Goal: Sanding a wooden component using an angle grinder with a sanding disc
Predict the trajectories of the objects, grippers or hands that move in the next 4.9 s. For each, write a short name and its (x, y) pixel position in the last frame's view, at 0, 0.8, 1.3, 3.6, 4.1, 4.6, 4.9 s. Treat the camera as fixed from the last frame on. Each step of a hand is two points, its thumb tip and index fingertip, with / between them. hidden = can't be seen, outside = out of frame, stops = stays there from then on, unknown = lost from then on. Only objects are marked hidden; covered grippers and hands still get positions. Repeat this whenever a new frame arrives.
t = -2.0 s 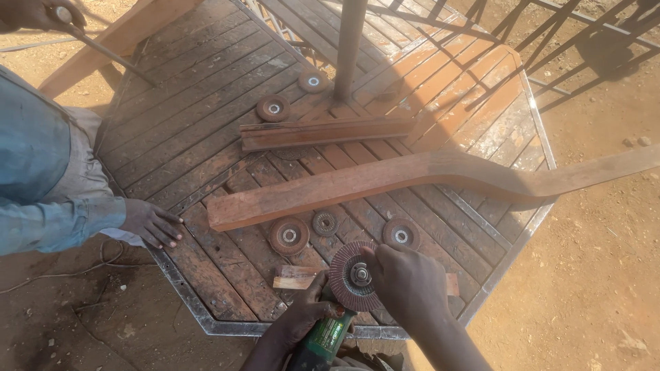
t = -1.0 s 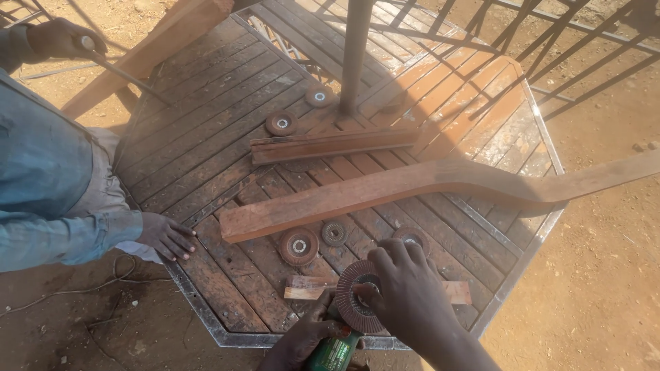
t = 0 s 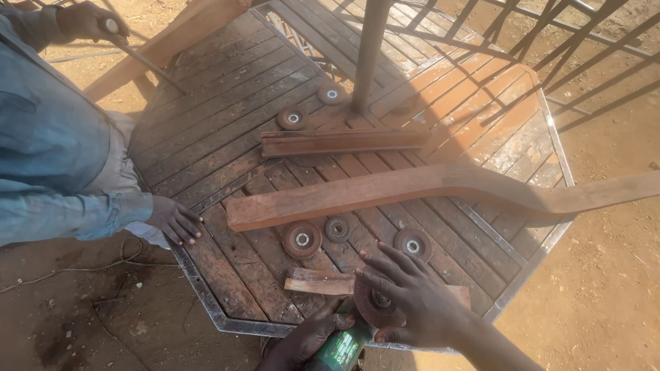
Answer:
green angle grinder with sanding disc: (345, 343) (352, 327) (356, 280) (411, 333) (390, 311) (392, 297) (420, 316)
brown flap disc with yellow label: (302, 239) (302, 239) (302, 239) (207, 172) (212, 141) stops
left hand: (352, 321)/(362, 298) (358, 301)/(363, 292) (343, 250)/(340, 237) (180, 167)/(168, 169) (357, 354)/(367, 350) unknown
right hand: (370, 340)/(357, 272) (357, 287)/(355, 258) (335, 302)/(351, 274) (416, 337)/(405, 326) (380, 340)/(369, 314) (374, 302)/(382, 303) (421, 319)/(408, 307)

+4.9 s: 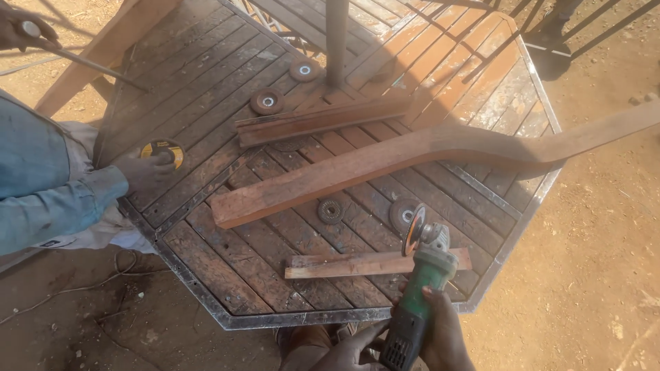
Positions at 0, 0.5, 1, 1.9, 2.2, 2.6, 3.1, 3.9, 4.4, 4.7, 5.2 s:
green angle grinder with sanding disc: (423, 289) (442, 294) (421, 295) (451, 296) (435, 293) (408, 291) (467, 296) (470, 286) (446, 286) (485, 289) (457, 291)
left hand: (391, 365)/(394, 319) outside/(402, 331) (335, 270)/(317, 260) (333, 270)/(319, 260) (330, 288)/(330, 255) (326, 278)/(336, 253) (326, 277)/(338, 253) (323, 272)/(337, 254) stops
right hand: (425, 291)/(410, 281) (434, 290)/(425, 294) (411, 312)/(427, 302) (437, 311)/(455, 309) (427, 306)/(443, 297) (403, 311)/(418, 303) (448, 308)/(466, 315) (453, 297)/(471, 300) (434, 300)/(449, 295) (469, 296)/(485, 303) (444, 304)/(458, 298)

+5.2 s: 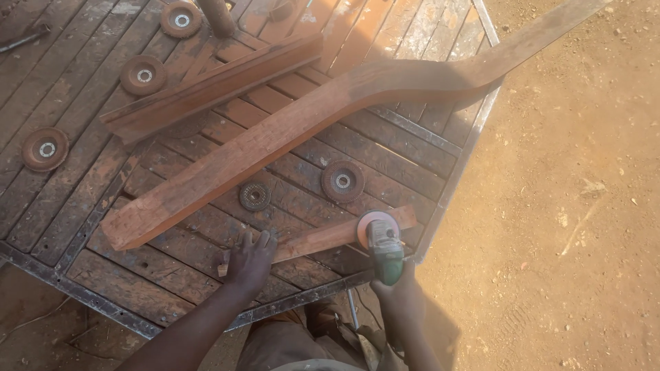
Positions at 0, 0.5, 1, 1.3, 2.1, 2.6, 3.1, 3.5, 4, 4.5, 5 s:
green angle grinder with sanding disc: (388, 264) (340, 281) (362, 276) (375, 271) (407, 264) (430, 261) (387, 271) (438, 244) (409, 248) (409, 252) (444, 254)
left hand: (261, 260)/(271, 236) (259, 258)/(269, 239) (261, 262)/(273, 234) (261, 268)/(273, 238) (304, 252)/(290, 240) (317, 244)/(300, 238) stops
right hand: (374, 283)/(390, 269) (338, 302)/(355, 285) (353, 298)/(370, 280) (365, 291)/(381, 277) (394, 280)/(411, 273) (415, 275)/(431, 275) (382, 291)/(396, 276) (421, 255)/(439, 258) (398, 264)/(413, 255) (400, 271)/(414, 258) (426, 266)/(444, 268)

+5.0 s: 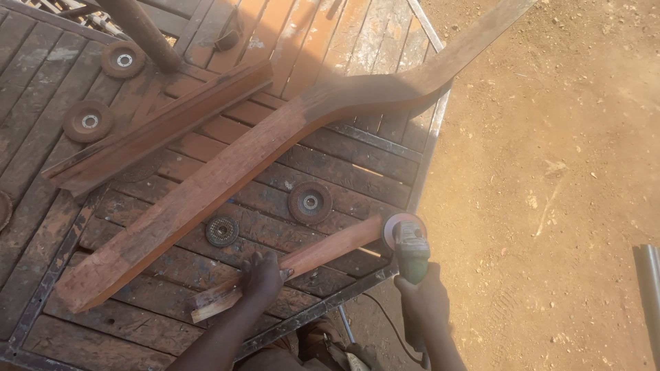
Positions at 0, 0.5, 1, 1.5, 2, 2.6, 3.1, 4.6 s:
green angle grinder with sanding disc: (412, 265) (366, 284) (421, 268) (339, 298) (394, 291) (312, 309) (326, 293) (263, 324)
short wooden strip: (292, 266) (292, 265) (293, 263) (290, 268) (288, 269) (284, 269) (290, 268) (277, 273)
left hand: (290, 271)/(274, 265) (277, 279)/(272, 265) (250, 304)/(242, 272) (217, 307)/(229, 273) (215, 308)/(229, 274) (215, 305)/(228, 272) (206, 306)/(229, 273) (217, 314)/(217, 282)
right hand: (397, 280)/(415, 279) (360, 307)/(374, 290) (405, 282)/(423, 282) (330, 321)/(347, 307) (377, 306)/(396, 306) (310, 333)/(326, 310) (313, 314)/(335, 306) (250, 348)/(275, 325)

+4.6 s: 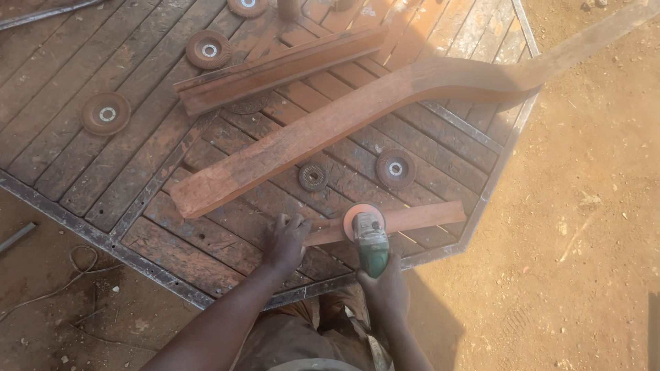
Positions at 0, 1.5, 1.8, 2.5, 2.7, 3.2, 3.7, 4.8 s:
green angle grinder with sanding disc: (373, 257) hidden (484, 253) (338, 246) (333, 248) (299, 266) (337, 247) (325, 246)
short wooden strip: (366, 224) (322, 163) (314, 205) (299, 209) (297, 212) (300, 205) (300, 210) (304, 210)
long curved wooden piece: (412, 82) (415, 98) (405, 120) stops
left hand: (303, 249)/(311, 220) (320, 179)/(315, 148) (316, 227)/(299, 191) (239, 281)/(229, 249) (237, 280)/(227, 248) stops

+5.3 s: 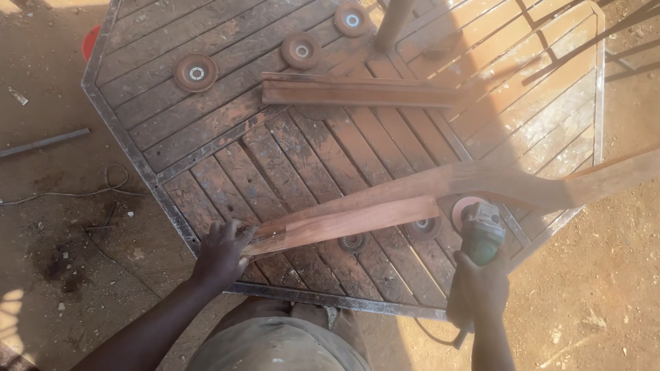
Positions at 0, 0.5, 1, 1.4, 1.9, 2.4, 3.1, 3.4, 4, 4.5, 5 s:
green angle grinder with sanding disc: (478, 245) (329, 264) (463, 242) (392, 254) (396, 247) (488, 270) (456, 284) (463, 282) (452, 289) (367, 263) (382, 245)
short wooden strip: (336, 226) (338, 224) (335, 224) (334, 225) (336, 225) (339, 222) (283, 216) (286, 220) (300, 233) stops
left hand: (244, 258)/(254, 227) (243, 260)/(252, 229) (243, 259)/(252, 227) (242, 259)/(252, 227) (243, 260)/(252, 228) (279, 259)/(275, 216) (294, 196)/(288, 213) (293, 223)/(294, 223) (297, 251)/(297, 219) (286, 246)/(266, 218) (280, 243)/(267, 221)
right hand: (460, 256)/(487, 250) (324, 286)/(344, 268) (444, 251)/(469, 248) (375, 270)/(398, 264) (381, 263)/(405, 255) (468, 273)/(484, 279) (437, 290)/(452, 291) (442, 289)/(456, 287) (432, 298)/(448, 297) (355, 284)/(378, 269) (370, 263)/(396, 253)

